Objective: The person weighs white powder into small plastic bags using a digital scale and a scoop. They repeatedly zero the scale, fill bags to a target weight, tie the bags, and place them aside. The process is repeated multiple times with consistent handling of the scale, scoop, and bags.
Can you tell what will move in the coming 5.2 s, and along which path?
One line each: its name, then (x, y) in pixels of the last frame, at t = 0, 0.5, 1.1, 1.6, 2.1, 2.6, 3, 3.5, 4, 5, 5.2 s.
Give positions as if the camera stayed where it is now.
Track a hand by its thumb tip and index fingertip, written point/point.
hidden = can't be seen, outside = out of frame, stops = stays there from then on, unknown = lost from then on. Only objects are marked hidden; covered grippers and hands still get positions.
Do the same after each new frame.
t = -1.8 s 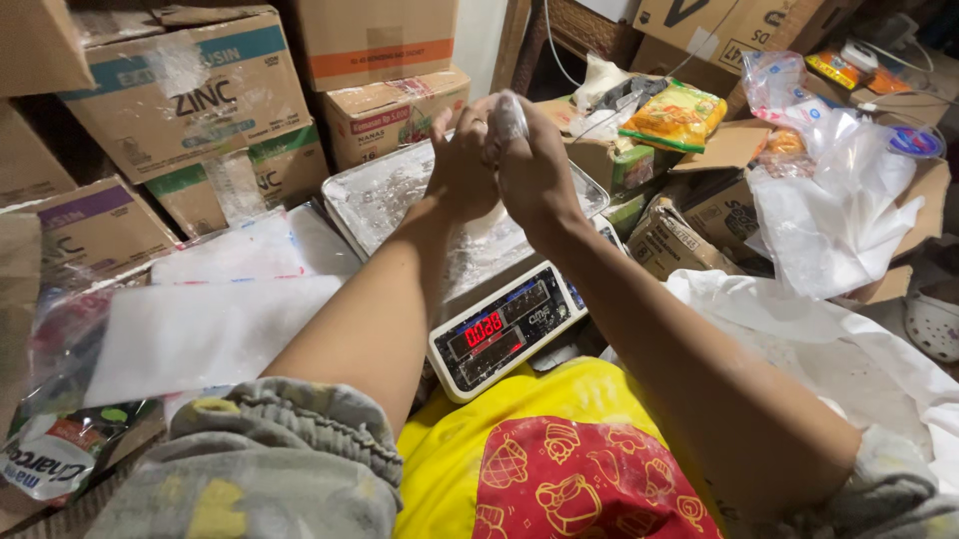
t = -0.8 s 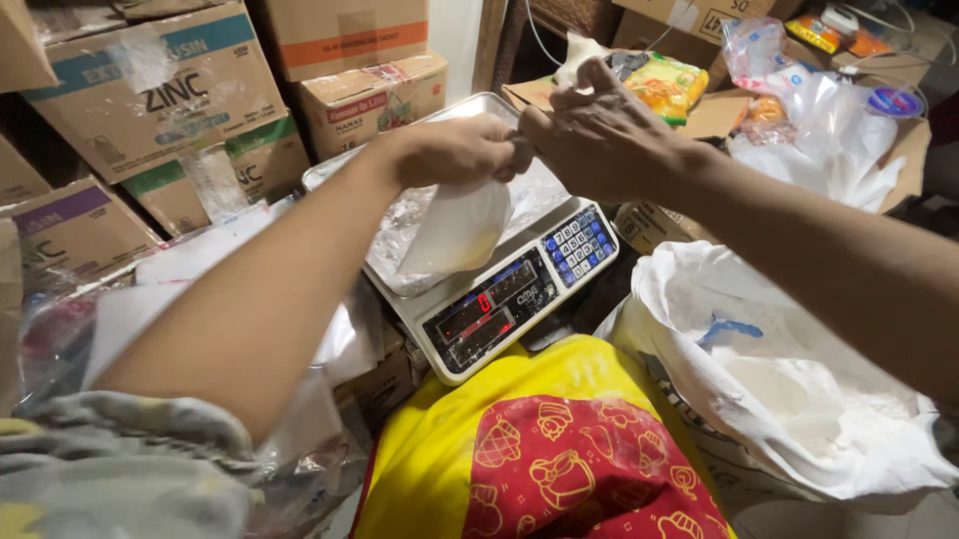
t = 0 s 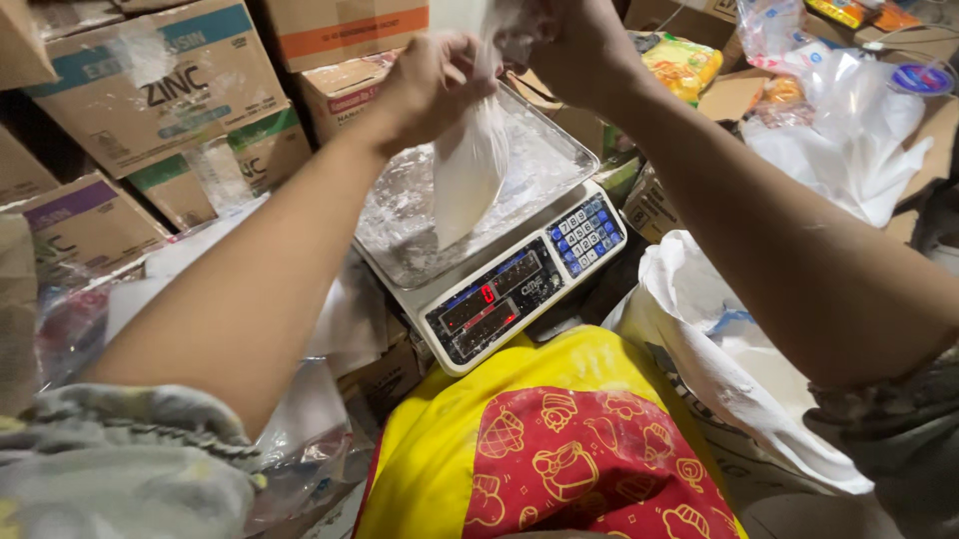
small plastic bag of white powder: (469, 168) (468, 179) (475, 175) (477, 241) (496, 344) (508, 352) (542, 312) (754, 138) (559, 234) (524, 411) (519, 390)
left hand: (494, 89)/(486, 83) (488, 80)/(476, 76) (493, 104)/(510, 120) (515, 142)/(515, 169) (554, 315)/(547, 325) (584, 283)/(580, 306) (587, 251)/(576, 268) (600, 94)/(602, 92) (564, 150)/(569, 141) (513, 325)/(509, 312) (505, 324)/(499, 303)
right hand: (512, 52)/(499, 25) (473, 120)/(478, 120) (487, 16)/(471, 29) (548, 76)/(531, 85) (723, 175)/(735, 227) (740, 260)/(743, 243) (677, 277)/(674, 269) (631, 79)/(608, 86) (592, 147)/(578, 164) (511, 324)/(515, 310) (510, 326)/(509, 316)

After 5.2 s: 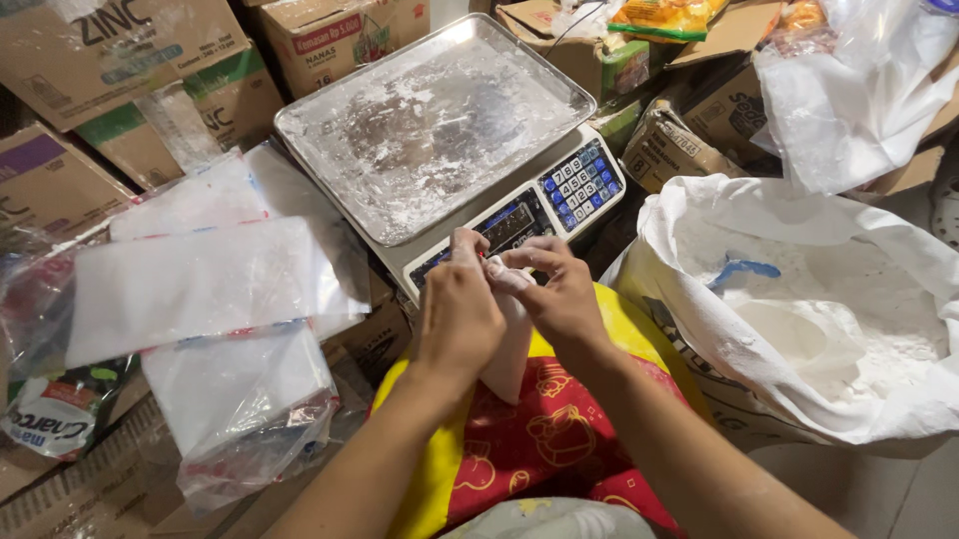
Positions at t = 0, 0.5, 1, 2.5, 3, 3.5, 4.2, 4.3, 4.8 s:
small plastic bag of white powder: (506, 341) (503, 338) (503, 355) (522, 341) (567, 270) (819, 342) outside outside outside
left hand: (491, 274)/(485, 252) (514, 283)/(505, 273) (502, 269)/(496, 270) (515, 286)/(518, 299) (582, 158)/(597, 179) (896, 226)/(844, 237) outside outside outside
right hand: (497, 276)/(497, 266) (528, 284)/(521, 265) (522, 300)/(523, 287) (520, 262)/(515, 291) (622, 232)/(610, 182) (847, 346)/(793, 305) outside outside outside

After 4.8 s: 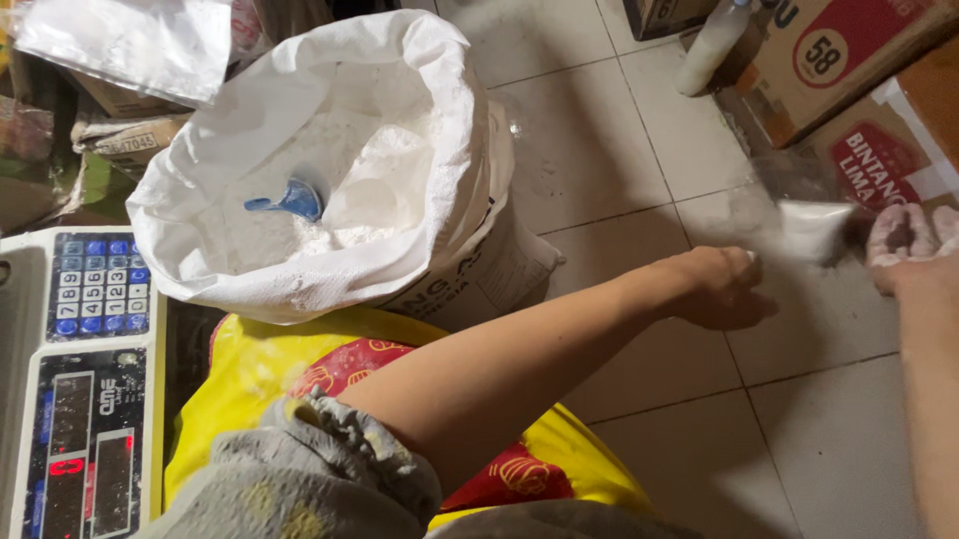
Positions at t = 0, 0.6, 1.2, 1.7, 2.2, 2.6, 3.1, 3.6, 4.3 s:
small, partly filled plastic bag of white powder: hidden hidden hidden hidden outside outside outside outside (121, 426)
left hand: (770, 310)/(743, 289) (699, 276)/(682, 261) (300, 265)/(311, 237) outside/(22, 346) outside outside outside outside (81, 429)/(85, 414)
right hand: (948, 226)/(933, 211) (784, 201)/(784, 201) (347, 168)/(347, 129) (30, 271)/(6, 248) outside outside outside outside (92, 388)/(73, 372)

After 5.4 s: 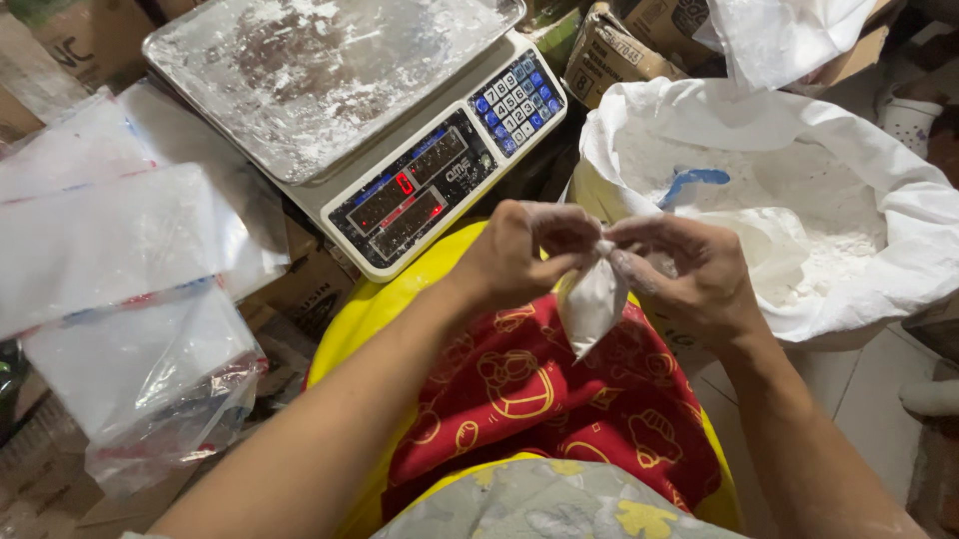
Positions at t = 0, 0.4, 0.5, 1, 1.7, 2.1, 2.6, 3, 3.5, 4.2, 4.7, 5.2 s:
small, partly filled plastic bag of white powder: (592, 299) (601, 259) (615, 262) (589, 281) (582, 292) (589, 248) (588, 271) (604, 283) (533, 247) (513, 197) (535, 184) (520, 182)
left hand: (587, 261)/(596, 240) (597, 208)/(612, 195) (600, 213)/(611, 204) (608, 246)/(591, 225) (586, 247)/(576, 234) (601, 207)/(559, 209) (610, 238)/(584, 226) (601, 241)/(593, 220) (603, 138)/(576, 144) (566, 116)/(542, 118) (532, 170)/(499, 173) (529, 137)/(503, 136)
right hand: (619, 263)/(614, 234) (633, 193)/(659, 169) (628, 195)/(653, 173) (613, 229)/(629, 191) (603, 236)/(616, 197) (629, 207)/(667, 162) (615, 217)/(643, 178) (638, 186)/(644, 201) (612, 211)/(622, 166) (568, 147)/(558, 149) (591, 140)/(594, 130) (584, 126)/(569, 133)

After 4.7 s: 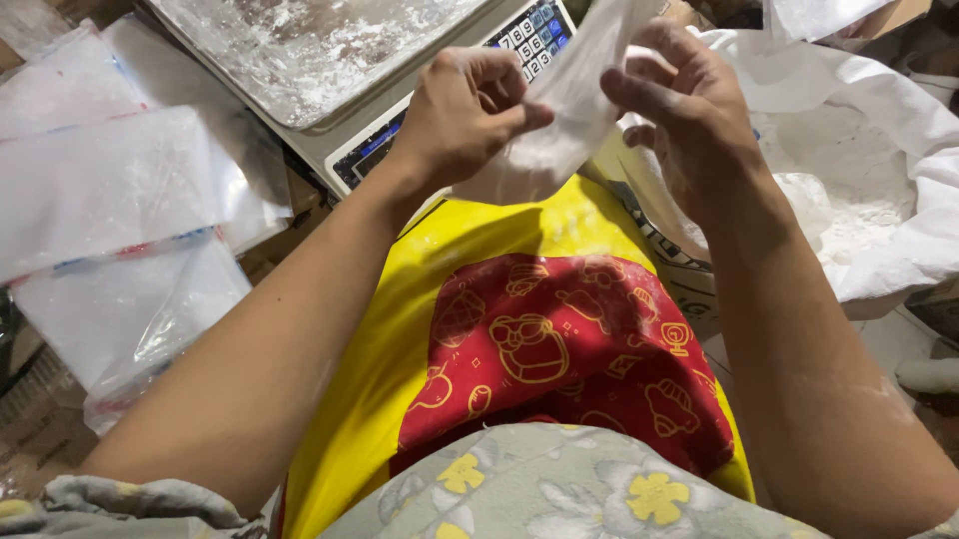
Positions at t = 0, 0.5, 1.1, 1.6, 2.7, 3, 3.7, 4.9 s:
small, partly filled plastic bag of white powder: (551, 132) (536, 128) (548, 151) (560, 149) (538, 144) (585, 153) (645, 136) (662, 136)
left hand: (549, 117)/(513, 118) (549, 77)/(520, 75) (565, 83)/(569, 83) (497, 129)/(500, 113) (505, 111)/(510, 86) (556, 132)/(580, 115) (633, 109)/(655, 70) (626, 117)/(654, 83)
right hand: (618, 82)/(621, 71) (610, 66)/(593, 74) (597, 86)/(583, 94) (602, 139)/(597, 146) (591, 149)/(577, 123) (609, 169)/(587, 126) (759, 205)/(833, 144) (750, 197)/(759, 206)

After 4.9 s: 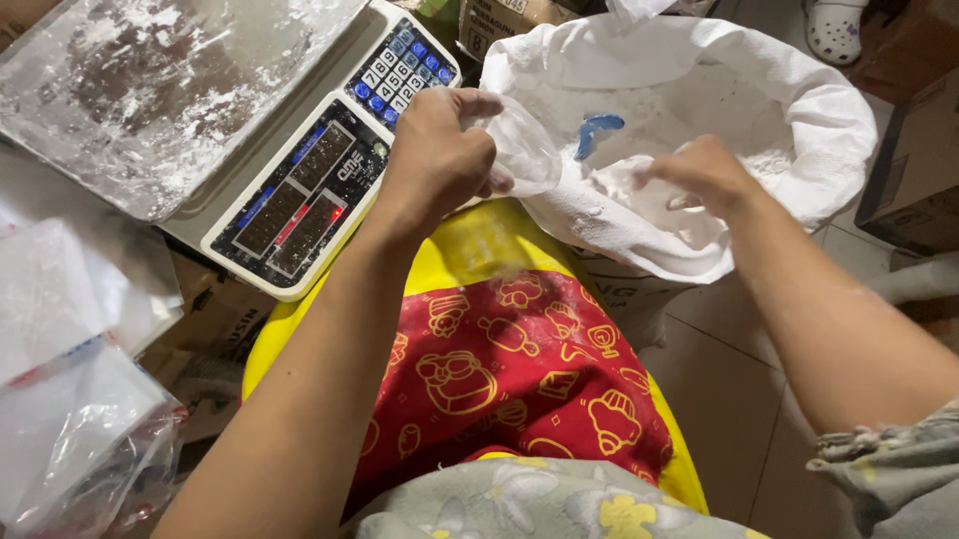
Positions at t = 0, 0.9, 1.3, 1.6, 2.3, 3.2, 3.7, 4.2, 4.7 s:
small, partly filled plastic bag of white powder: (517, 153) (521, 143) (568, 104) (602, 82) (636, 135) (637, 128) (619, 127) (605, 120) (607, 124)
translucent white plastic scoop: (659, 198) (727, 79) (822, 6) outside outside outside outside outside outside
left hand: (473, 146)/(496, 102) (590, 42)/(600, 46) outside outside (684, 43)/(702, 46) (687, 41)/(725, 28) (662, 40)/outside (633, 31)/outside (642, 32)/(663, 9)
right hand: (638, 177)/(650, 181) (790, 76)/(782, 74) outside outside outside outside outside outside outside

